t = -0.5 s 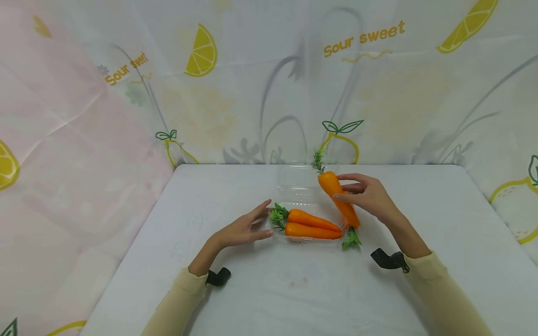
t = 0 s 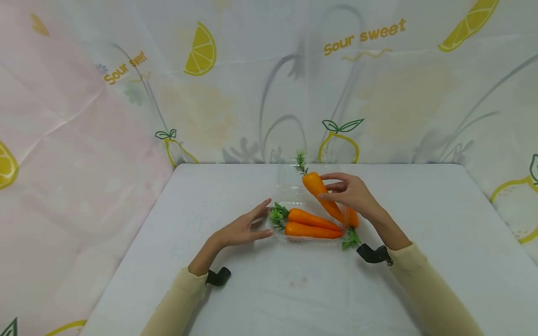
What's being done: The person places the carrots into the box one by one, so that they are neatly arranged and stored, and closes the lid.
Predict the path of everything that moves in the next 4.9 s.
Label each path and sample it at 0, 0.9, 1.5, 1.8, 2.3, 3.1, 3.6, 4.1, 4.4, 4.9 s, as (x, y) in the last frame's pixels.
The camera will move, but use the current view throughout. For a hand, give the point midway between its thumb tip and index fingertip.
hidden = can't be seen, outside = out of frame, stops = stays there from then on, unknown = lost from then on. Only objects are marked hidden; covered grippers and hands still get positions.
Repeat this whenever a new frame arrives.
orange carrot with feathery leaves: (323, 196) (315, 206) stops
right hand: (315, 188) (303, 202) (302, 206) (303, 208) (307, 209) (333, 197) (345, 198) (351, 203) stops

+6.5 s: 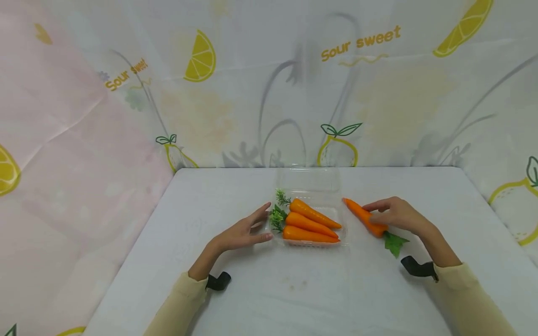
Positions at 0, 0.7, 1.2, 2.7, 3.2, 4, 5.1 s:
orange carrot with broad leaves: (368, 219) (372, 217) (378, 223) (376, 223) (380, 215) (362, 208) (324, 206)
right hand: (362, 216) (367, 219) (378, 222) (370, 219) (375, 211) (358, 204) (321, 205)

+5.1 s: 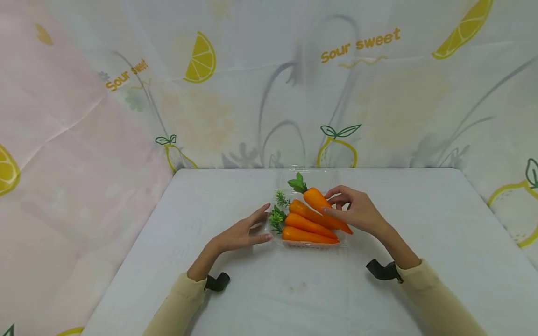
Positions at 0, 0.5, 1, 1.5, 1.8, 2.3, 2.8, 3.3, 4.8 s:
orange carrot with broad leaves: (324, 207) (316, 213) (311, 222) (309, 224) stops
right hand: (320, 206) (311, 212) (305, 220) (305, 222) (307, 224) (317, 212) (335, 188) (338, 182) (339, 183)

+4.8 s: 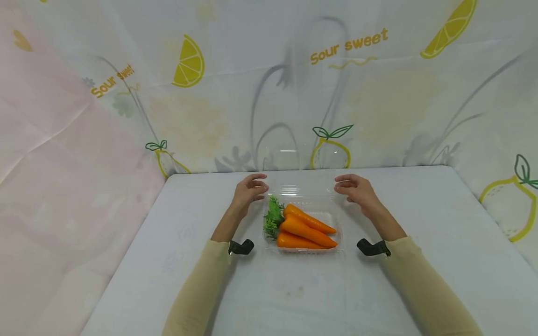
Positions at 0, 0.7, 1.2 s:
clear plastic box with hinged lid: (302, 211) (302, 217) (303, 224)
left hand: (262, 182) (255, 196) (259, 218)
right hand: (333, 184) (339, 198) (339, 215)

